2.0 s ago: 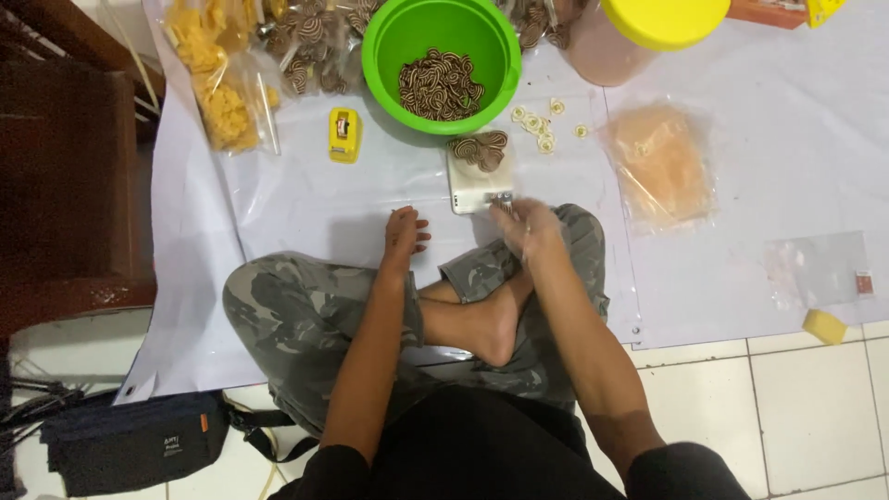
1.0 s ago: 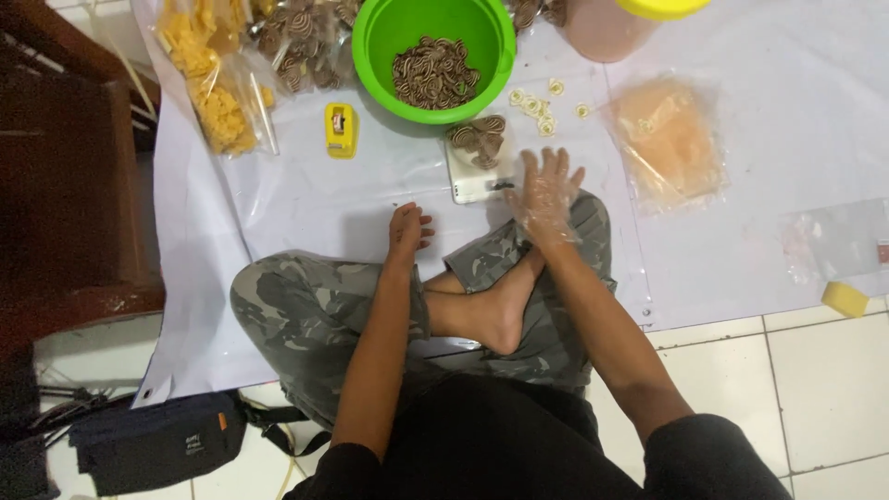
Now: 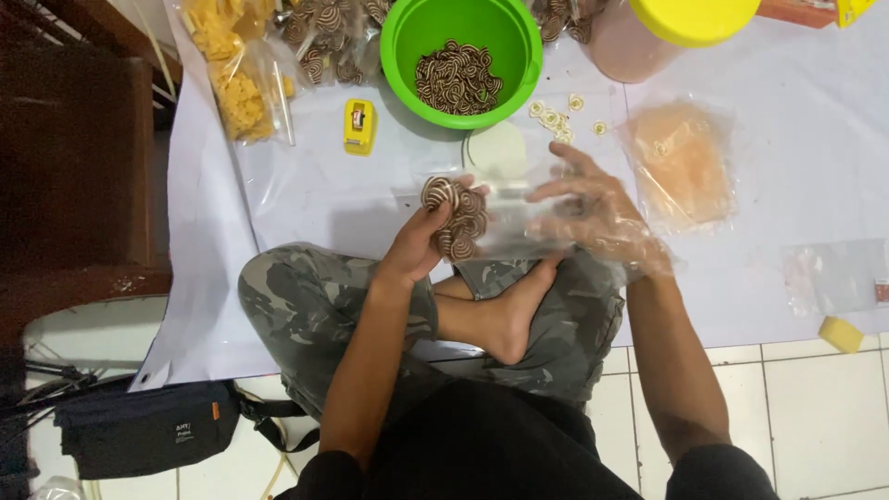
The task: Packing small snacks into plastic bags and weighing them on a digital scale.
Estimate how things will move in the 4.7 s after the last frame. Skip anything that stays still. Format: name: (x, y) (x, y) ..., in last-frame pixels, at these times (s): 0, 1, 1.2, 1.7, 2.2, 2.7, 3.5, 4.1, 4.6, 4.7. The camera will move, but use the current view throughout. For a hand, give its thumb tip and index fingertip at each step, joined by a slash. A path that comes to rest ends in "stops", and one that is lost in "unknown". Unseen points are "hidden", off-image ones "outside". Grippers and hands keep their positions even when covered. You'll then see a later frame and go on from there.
clear plastic bag of spiral snacks: (465, 217) (448, 205) (446, 204) (435, 199) (474, 215) (479, 219) (491, 221) (482, 228) stops
brown spiral snack piece: hidden (482, 171) (510, 66) hidden hidden hidden hidden hidden hidden hidden
left hand: (446, 200)/(469, 175) (439, 208)/(448, 213) (438, 216)/(444, 215) (406, 205)/(445, 203) (425, 247)/(430, 202) (416, 202)/(455, 191) (447, 201)/(464, 179) (430, 191)/(442, 184) (408, 207)/(432, 221) (429, 208)/(435, 217)
right hand: (532, 230)/(529, 195) (506, 172)/(498, 182) (526, 66)/(527, 83) (533, 162)/(513, 159) (514, 194)/(511, 202) (541, 200)/(524, 183) (534, 191)/(515, 189) (539, 186)/(535, 169) (563, 200)/(543, 206) (581, 190)/(539, 203)

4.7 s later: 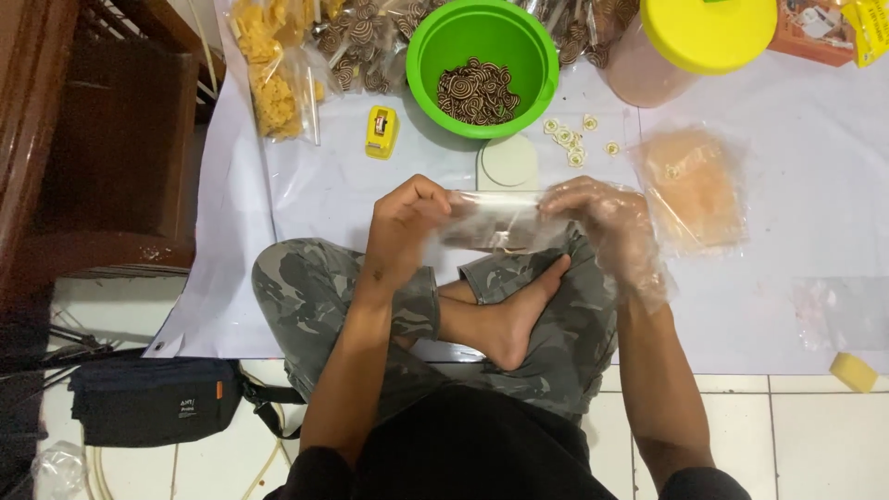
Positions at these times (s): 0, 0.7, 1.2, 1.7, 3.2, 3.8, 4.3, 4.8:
clear plastic bag of spiral snacks: (496, 225) (494, 220) (487, 231) (497, 216) (499, 207) (497, 212) (472, 251) (504, 220)
left hand: (447, 201)/(452, 211) (451, 186)/(469, 181) (443, 180)/(468, 179) (453, 195)/(466, 183) (460, 187)/(469, 174) (465, 191)/(473, 187) (445, 220)/(449, 219) (321, 250)/(262, 249)
right hand: (593, 194)/(552, 205) (537, 207)/(544, 195) (553, 210)/(548, 200) (545, 199)/(550, 173) (543, 196)/(550, 173) (540, 214)/(527, 183) (497, 240)/(489, 236) (541, 211)/(536, 210)

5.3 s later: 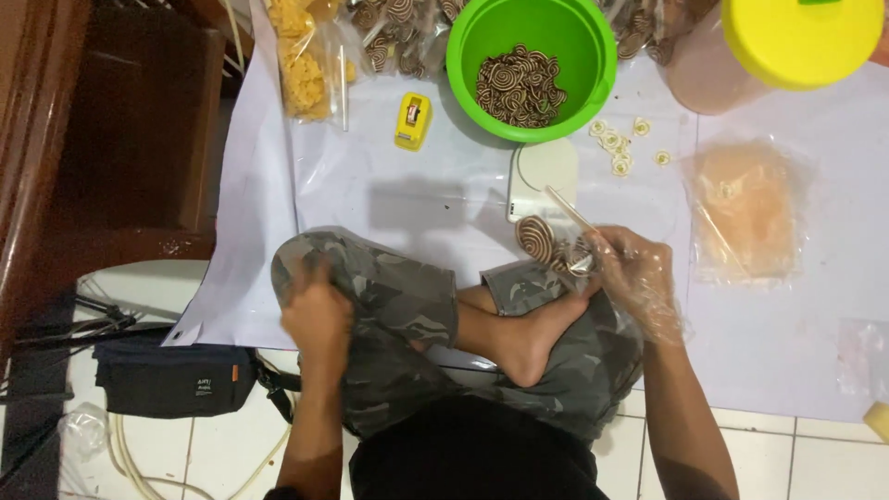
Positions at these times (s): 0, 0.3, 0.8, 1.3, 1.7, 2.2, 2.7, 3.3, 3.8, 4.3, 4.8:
clear plastic bag of spiral snacks: (551, 242) (543, 239) (527, 241) (517, 248) (519, 259) (515, 264) (514, 261) (537, 245) (553, 299) (546, 308) (550, 314)
yellow tape dispenser: (411, 121) (411, 121) (399, 119) (399, 116) (391, 112) (394, 114) (394, 117) (405, 138) stops
left hand: (331, 288)/(328, 263) (381, 153)/(372, 137) (398, 126)/(397, 138) (400, 128)/(396, 135) (394, 130)/(401, 136) (405, 139)/(408, 143) (404, 149)/(413, 156) (466, 197)/(473, 209) (549, 267)/(554, 287) (537, 286)/(545, 300) (534, 331)/(520, 316)
right hand: (590, 236)/(589, 238) (579, 232)/(577, 240) (558, 230)/(556, 238) (551, 241)/(549, 245) (556, 253)/(551, 256) (550, 259)/(545, 264) (549, 259)/(544, 263) (576, 238)/(574, 238) (599, 296)/(599, 308) (570, 316)/(582, 336) (587, 321)/(592, 341)

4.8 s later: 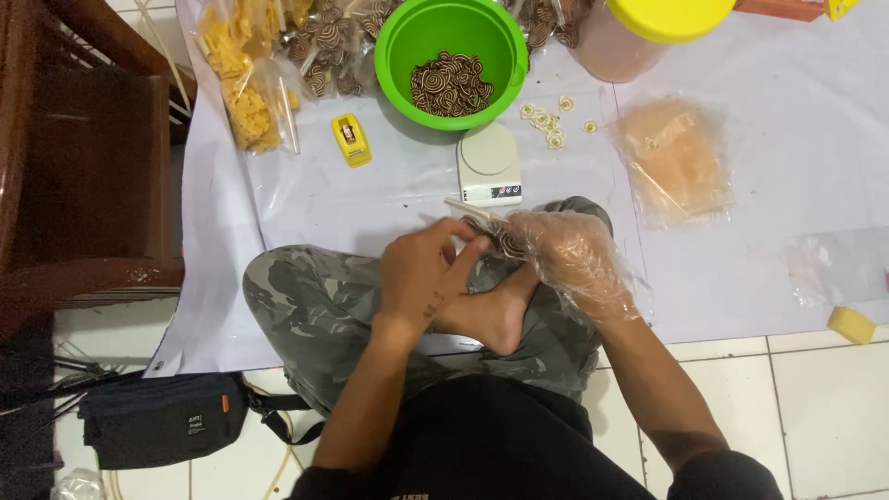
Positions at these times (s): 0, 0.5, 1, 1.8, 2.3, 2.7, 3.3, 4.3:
clear plastic bag of spiral snacks: (496, 236) (493, 253) (492, 276) (327, 34) (338, 27) (319, 55) stops
clear plastic bag: hidden hidden hidden hidden (661, 138) (666, 146) (556, 187) (527, 222)
left hand: (481, 246)/(470, 243) (485, 242)/(483, 241) (481, 267)/(471, 272) (318, 23)/(306, 32) (311, 17)/outside (352, 168)/(340, 147) (541, 217)/(511, 178) (516, 213)/(517, 195)
right hand: (520, 221)/(528, 237) (505, 246)/(503, 239) (503, 258)/(498, 249) (660, 185)/(682, 164) (650, 161)/(661, 151) (698, 144)/(704, 148) (579, 177)/(563, 187) (547, 206)/(540, 232)

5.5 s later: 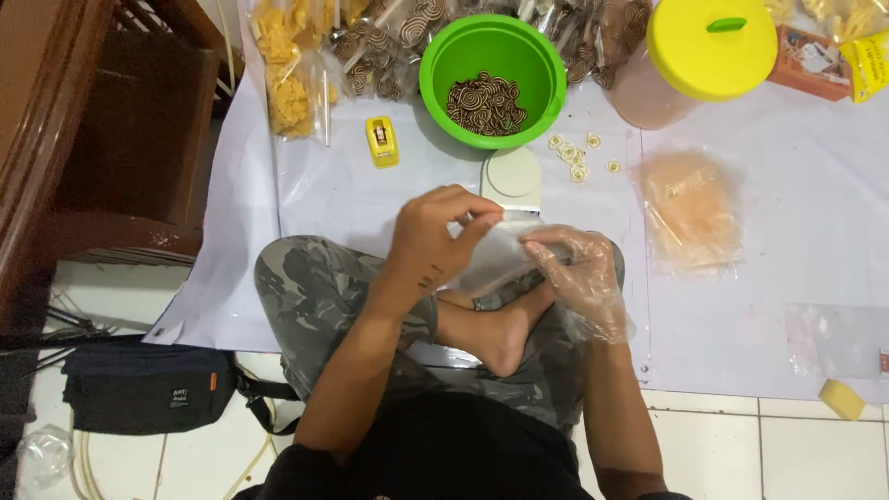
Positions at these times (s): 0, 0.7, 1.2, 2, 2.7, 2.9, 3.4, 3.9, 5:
clear plastic bag: (497, 253) (508, 243) (493, 267) (505, 294) (519, 317) (529, 318) (546, 339) (490, 401) (464, 215)
left hand: (496, 214)/(502, 216) (459, 216)/(455, 213) (492, 271)/(484, 271) (515, 320)/(502, 315) (504, 334)/(512, 325) (511, 340)/(521, 332) (531, 383)/(542, 375) (444, 390)/(455, 392) (376, 274)/(387, 187)
right hand: (522, 248)/(523, 244) (563, 229)/(580, 218) (473, 305)/(486, 276) (526, 313)/(518, 307) (532, 334)/(530, 326) (541, 336)/(538, 329) (548, 384)/(547, 374) (472, 425)/(469, 418) (477, 237)/(465, 228)

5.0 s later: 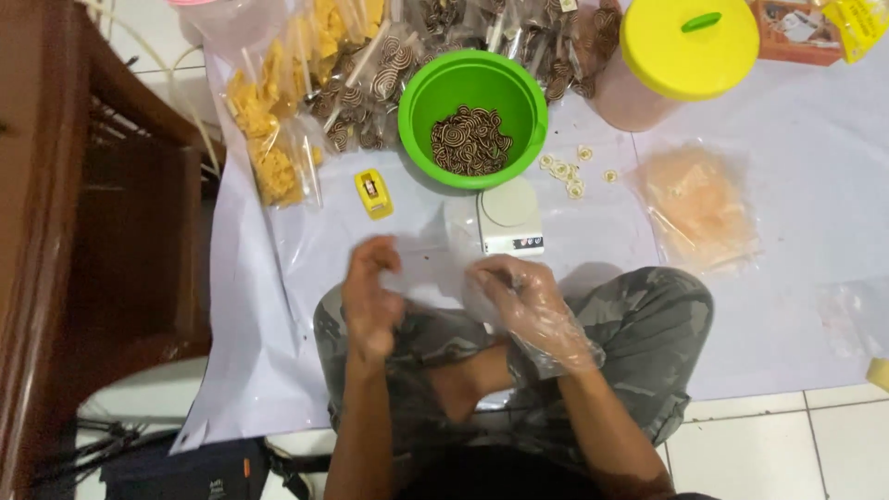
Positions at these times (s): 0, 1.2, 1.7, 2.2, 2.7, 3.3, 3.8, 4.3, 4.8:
clear plastic bag: (465, 257) (450, 224) (418, 247) (414, 253) (404, 88) (406, 82) (384, 91) (406, 100) (395, 98)
handful of brown spiral snacks: hidden hidden hidden (444, 110) (456, 25) (407, 92) (386, 94) (403, 108) (392, 104)
left hand: (391, 335)/(386, 240) (460, 228)/(432, 200) (398, 239)/(402, 223) (402, 237)/(406, 224) (413, 89)/(410, 51) (391, 77)/(384, 47) (374, 90)/(366, 65) (395, 99)/(389, 75) (382, 98)/(376, 71)
right hand: (481, 277)/(468, 269) (452, 229)/(456, 235) (451, 124)/(457, 146) (437, 122)/(442, 126) (448, 33)/(457, 12) (450, 35)/(450, 39) (464, 148)/(462, 121) (463, 101)/(453, 83) (446, 135)/(420, 115)

